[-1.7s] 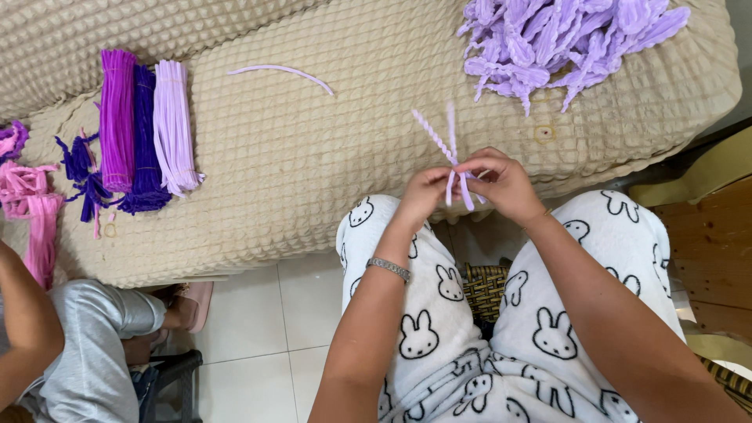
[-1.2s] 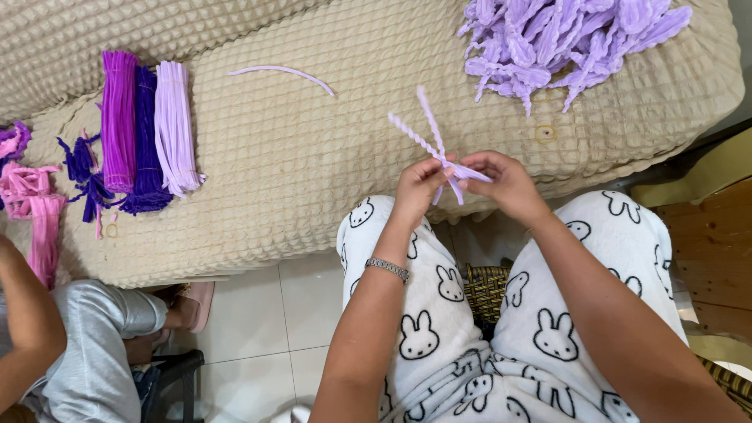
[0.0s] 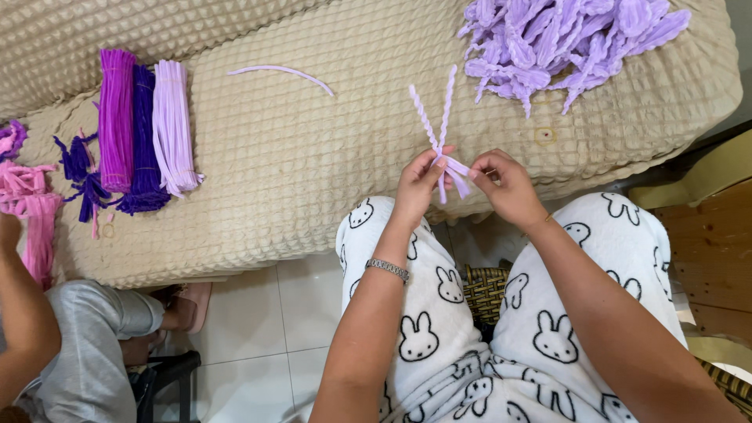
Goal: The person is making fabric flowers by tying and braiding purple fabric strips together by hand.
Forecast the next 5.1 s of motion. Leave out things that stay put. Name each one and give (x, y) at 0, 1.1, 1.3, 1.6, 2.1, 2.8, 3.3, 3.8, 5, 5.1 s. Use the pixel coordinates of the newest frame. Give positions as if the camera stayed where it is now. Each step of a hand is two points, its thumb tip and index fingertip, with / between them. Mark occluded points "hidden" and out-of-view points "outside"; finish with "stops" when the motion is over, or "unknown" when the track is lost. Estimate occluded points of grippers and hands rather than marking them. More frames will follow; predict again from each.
lavender pipe cleaner petal bundle: (442, 160) (442, 163) (442, 162) (446, 163) (442, 162) (441, 161) (451, 169) (460, 179) (447, 170) (444, 168)
left hand: (443, 160)/(449, 147) (442, 160)/(444, 164) (442, 160)/(444, 166) (447, 162)/(445, 167) (445, 159)/(445, 161) (442, 159)/(445, 163) (453, 170)/(457, 158) (460, 183)/(461, 175) (449, 164)/(446, 171) (446, 164)/(442, 168)
right hand: (470, 172)/(470, 172) (485, 169)/(487, 167) (486, 163)/(487, 162) (491, 163)/(490, 164) (491, 158)/(488, 160) (475, 164)/(473, 157) (480, 163)/(469, 167) (494, 158)/(484, 159) (485, 160)/(484, 158) (487, 158)/(484, 154)

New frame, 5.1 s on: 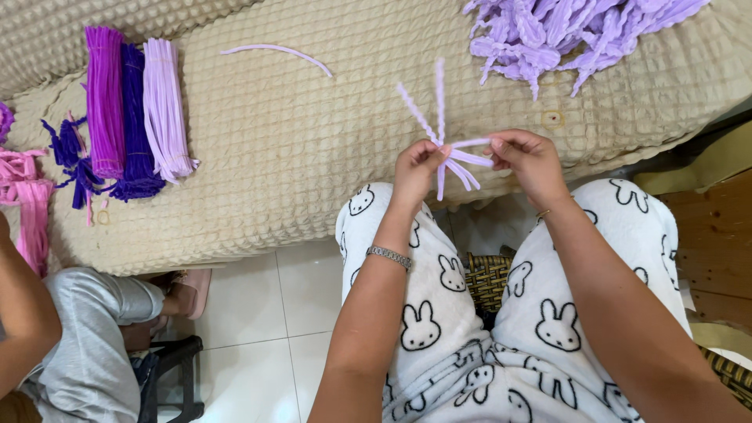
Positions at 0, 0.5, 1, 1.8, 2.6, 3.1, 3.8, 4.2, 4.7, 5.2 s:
lavender pipe cleaner petal bundle: (447, 152) (445, 148) (431, 140) (451, 146) (441, 143) (441, 145) (444, 146) (442, 141) (439, 144) (443, 153)
left hand: (449, 147)/(445, 151) (445, 145)/(442, 152) (433, 136)/(429, 142) (453, 143)/(451, 148) (443, 139)/(432, 141) (441, 142)/(433, 144) (444, 144)/(439, 138) (442, 138)/(436, 136) (436, 140)/(429, 141) (442, 150)/(423, 130)
right hand: (492, 142)/(489, 137) (472, 167)/(470, 173) (472, 162)/(475, 162) (479, 165)/(478, 159) (459, 172)/(463, 167) (462, 176)/(468, 179) (464, 176)/(460, 173) (472, 159)/(460, 172) (460, 175)/(460, 175) (468, 191)/(471, 191)

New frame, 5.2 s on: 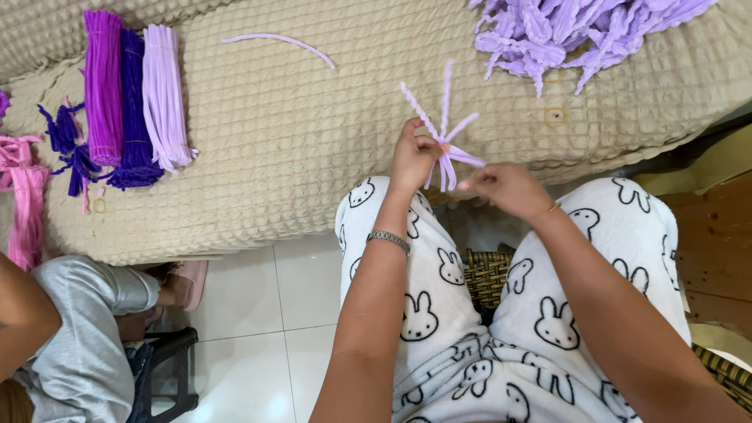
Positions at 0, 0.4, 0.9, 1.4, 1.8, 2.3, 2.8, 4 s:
lavender pipe cleaner petal bundle: (445, 148) (462, 164) (463, 159) (465, 154) (472, 152) (479, 158) (493, 149) (474, 154)
left hand: (445, 145)/(426, 125) (466, 166)/(460, 133) (465, 155)/(458, 130) (460, 158)/(463, 142) (465, 164)/(465, 160) (477, 174)/(471, 170) (480, 173)/(478, 184) (448, 149)/(457, 137)
right hand: (470, 187)/(472, 187) (479, 162)/(479, 162) (463, 167)/(455, 173) (471, 166)/(468, 162) (472, 161)/(473, 153) (476, 151)/(480, 153) (494, 147)/(486, 141) (480, 160)/(478, 149)

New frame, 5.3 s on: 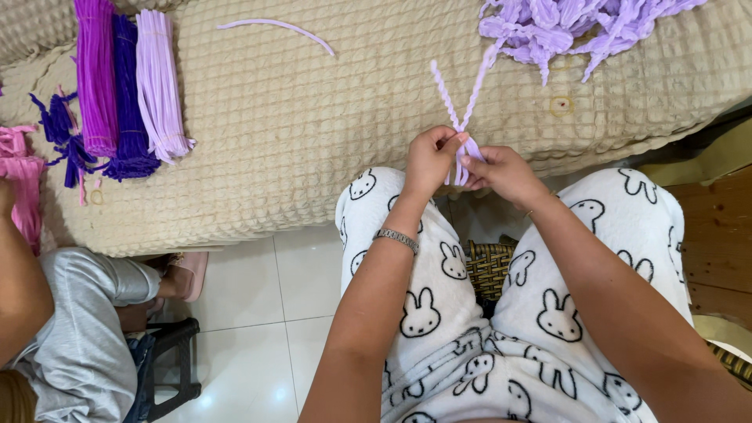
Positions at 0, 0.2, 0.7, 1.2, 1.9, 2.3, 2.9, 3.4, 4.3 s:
right hand: (462, 159)/(460, 166) (463, 159)/(460, 163) (464, 173)/(465, 161) (470, 172)/(474, 157) (459, 157)/(451, 171) (450, 159)/(444, 159) (461, 145)/(458, 158) (459, 152)/(462, 166) (460, 154)/(461, 164)

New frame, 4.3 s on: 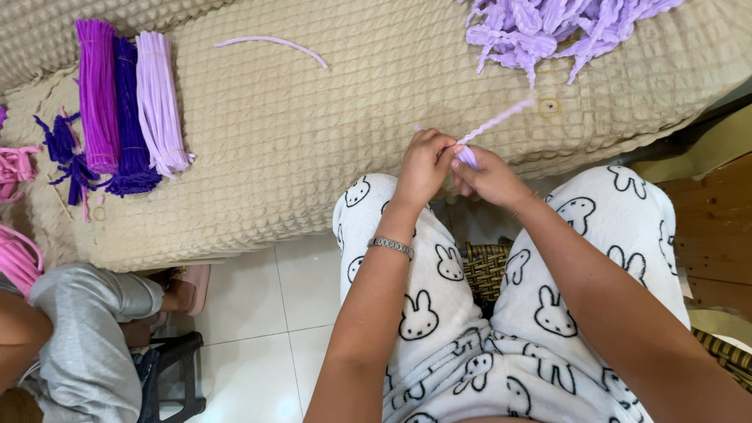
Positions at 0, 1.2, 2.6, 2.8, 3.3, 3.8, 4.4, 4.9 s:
lavender pipe cleaner petal bundle: (464, 152) (454, 167) (455, 158) (455, 161) (459, 153) (453, 146) (468, 139) (460, 149)
left hand: (460, 147)/(457, 147) (457, 155)/(450, 154) (458, 136)/(456, 137) (457, 135)/(454, 137) (467, 141)/(459, 140) (454, 128)/(452, 130) (468, 147)/(462, 165) (472, 154)/(465, 174)
right hand: (452, 159)/(453, 169) (470, 171)/(464, 170) (449, 160)/(444, 163) (443, 175)/(443, 173) (454, 167)/(456, 175) (455, 157)/(457, 175) (466, 156)/(468, 167) (465, 166)/(468, 176)

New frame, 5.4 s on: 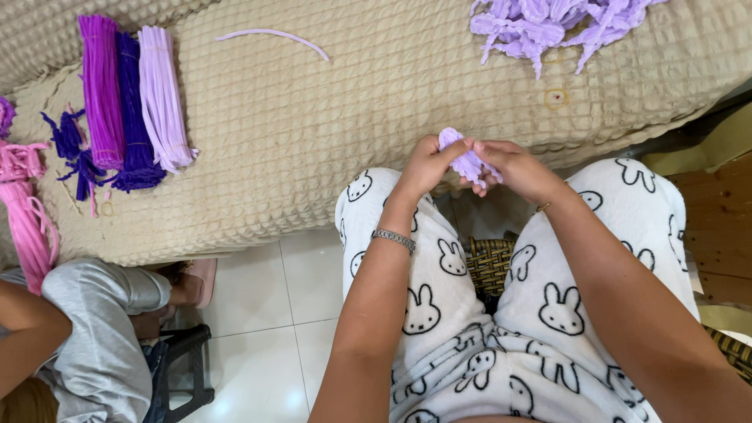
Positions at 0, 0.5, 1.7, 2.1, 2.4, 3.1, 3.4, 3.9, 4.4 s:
left hand: (479, 146)/(466, 171) (474, 138)/(461, 160) (475, 149)/(454, 162) (479, 146)/(460, 167) (478, 146)/(458, 170) (477, 148)/(468, 168) (475, 150)/(469, 171) (473, 145)/(470, 160) (478, 146)/(468, 161)
right hand: (472, 143)/(463, 161) (472, 151)/(464, 158) (472, 161)/(474, 171) (468, 169)/(469, 171) (467, 163)/(471, 175) (467, 165)/(470, 173) (470, 161)/(476, 175) (473, 151)/(475, 172) (472, 160)/(469, 181)

